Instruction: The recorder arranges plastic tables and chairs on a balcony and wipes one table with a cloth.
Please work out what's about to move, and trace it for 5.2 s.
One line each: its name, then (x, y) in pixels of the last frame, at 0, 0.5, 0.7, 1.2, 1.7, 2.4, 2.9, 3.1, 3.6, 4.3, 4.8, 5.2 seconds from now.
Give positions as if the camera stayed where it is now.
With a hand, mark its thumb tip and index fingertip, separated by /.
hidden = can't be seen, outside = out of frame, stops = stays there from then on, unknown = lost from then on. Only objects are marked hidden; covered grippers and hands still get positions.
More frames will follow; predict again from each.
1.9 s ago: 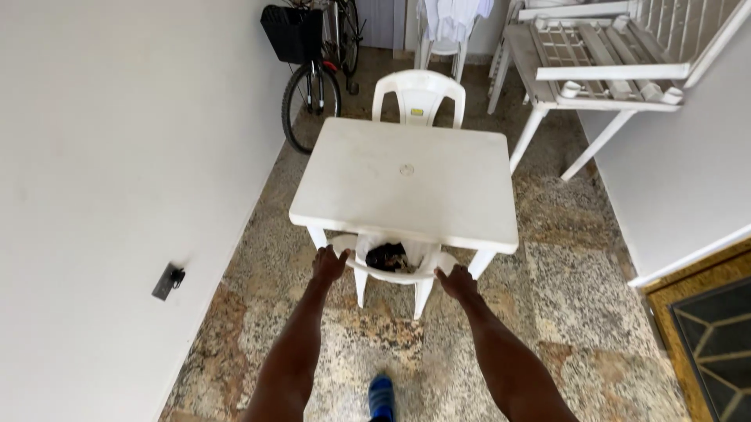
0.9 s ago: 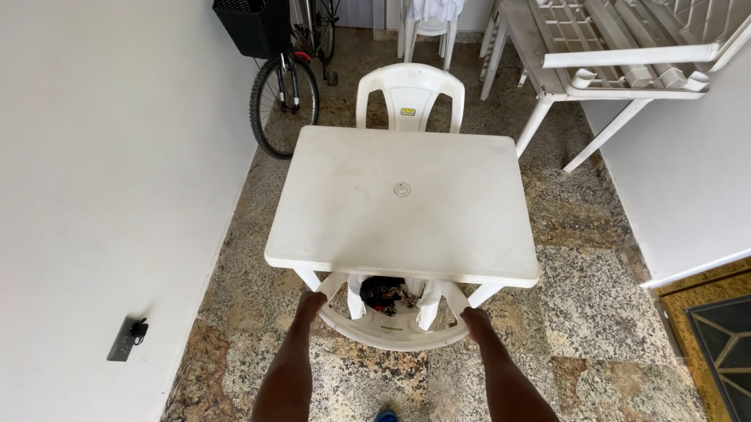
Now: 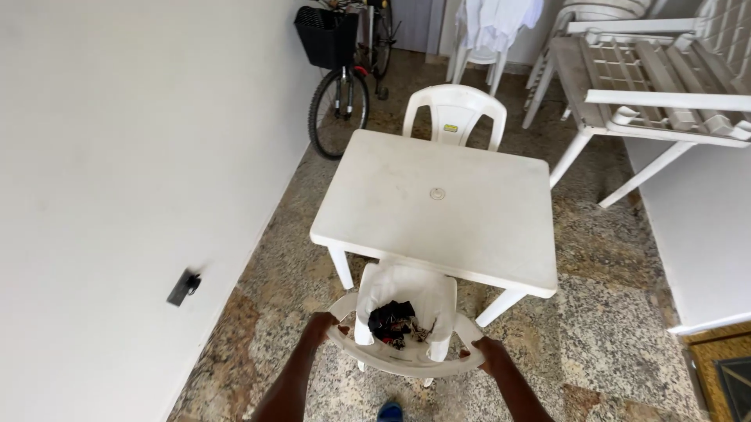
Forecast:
white plastic chair: (402, 335) (413, 407) outside outside outside hidden hidden hidden hidden hidden hidden hidden
black patterned cloth: (393, 322) (390, 372) (396, 397) outside outside outside outside hidden hidden hidden hidden hidden
left hand: (337, 319)/(335, 320) (321, 387)/(319, 384) outside outside outside outside unknown
right hand: (473, 341)/(474, 342) (479, 373)/(480, 369) (480, 381)/(479, 376) outside/(443, 418) outside outside outside outside unknown

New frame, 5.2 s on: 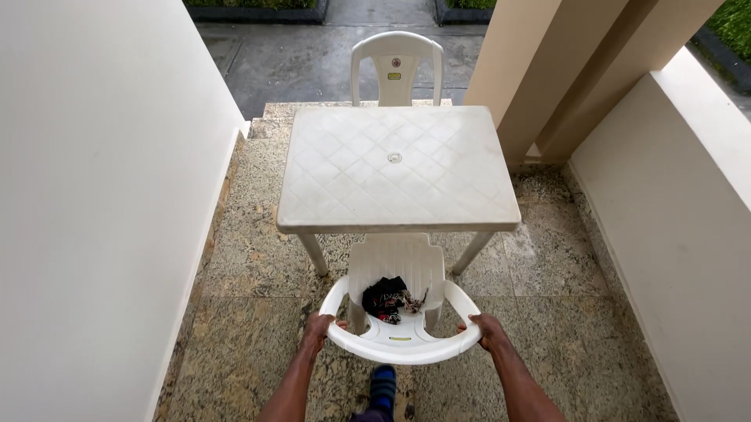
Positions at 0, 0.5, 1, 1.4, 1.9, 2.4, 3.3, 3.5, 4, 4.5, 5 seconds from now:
white plastic chair: (399, 314) (403, 309) (406, 303) (405, 302) (390, 348) stops
black patterned cloth: (387, 299) (390, 285) (394, 273) (393, 275) (402, 269) (403, 265) (410, 281) (397, 298) (396, 248) (423, 189) (373, 190)
left hand: (334, 316)/(328, 311) (342, 305)/(336, 298) (348, 293)/(345, 290) (349, 291)/(334, 286) (393, 291)/(385, 281) (393, 284)/(387, 277) (407, 285)/(398, 279) (404, 264)/(402, 266) (366, 194)/(352, 175) (358, 195)/(344, 177) (347, 195)/(333, 178)
right hand: (470, 316)/(474, 316) (470, 307)/(472, 304) (473, 293)/(476, 291) (475, 291)/(488, 285) (415, 292)/(427, 280) (406, 284)/(423, 274) (403, 301)/(419, 286) (400, 291)/(400, 285) (409, 257)/(403, 253) (412, 201)/(431, 179) (362, 216)/(361, 196)

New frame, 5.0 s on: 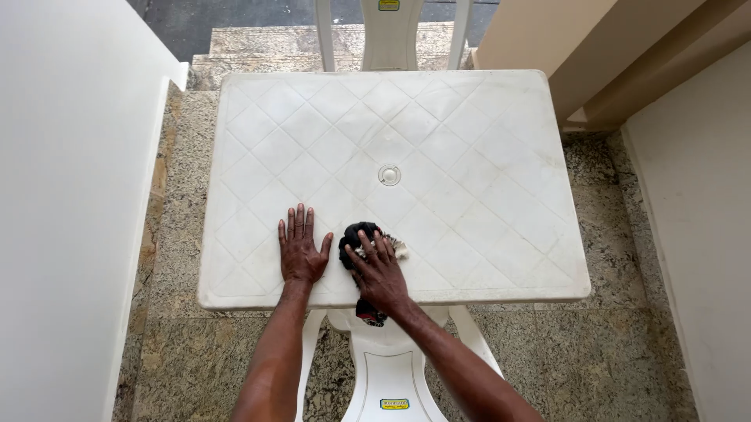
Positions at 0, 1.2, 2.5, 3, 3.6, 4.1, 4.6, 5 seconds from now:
black patterned cloth: (366, 260) (357, 225) (338, 171) (480, 132) (321, 139) (426, 105) (349, 95) (358, 101)
left hand: (330, 234)/(307, 207) (322, 234)/(308, 209) (323, 228)/(309, 203) (324, 226)/(310, 200) (329, 223)/(316, 196) (331, 221)/(317, 194) (347, 219)/(332, 193) (338, 224)/(323, 198)
right hand: (352, 268)/(350, 240) (344, 246)/(337, 209) (322, 202)/(320, 172) (461, 136)/(476, 121) (315, 160)/(318, 132) (418, 121)/(428, 101) (343, 117)/(348, 96) (358, 132)/(349, 111)

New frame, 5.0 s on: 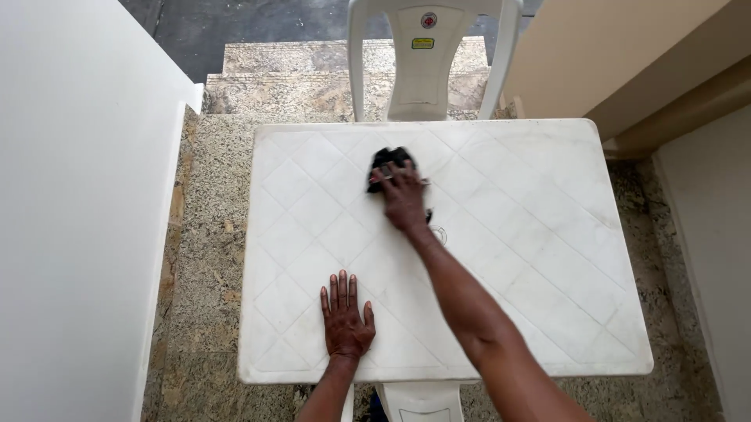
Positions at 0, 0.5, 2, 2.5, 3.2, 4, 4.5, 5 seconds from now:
black patterned cloth: (394, 175) (439, 218) (404, 337) (533, 323) (345, 330) (338, 284) (329, 230) (304, 215)
left hand: (366, 302)/(349, 274) (369, 304)/(352, 276) (349, 308)/(334, 282) (319, 322)/(305, 296) (300, 314)/(300, 293) (306, 305)/(304, 281) (312, 297)/(304, 272) (303, 290)/(296, 267)
right hand: (385, 192)/(375, 171) (414, 231)/(428, 208) (382, 356)/(396, 330) (498, 318)/(524, 302) (345, 352)/(329, 332) (339, 307)/(325, 286) (323, 250)/(313, 227) (300, 236)/(287, 214)

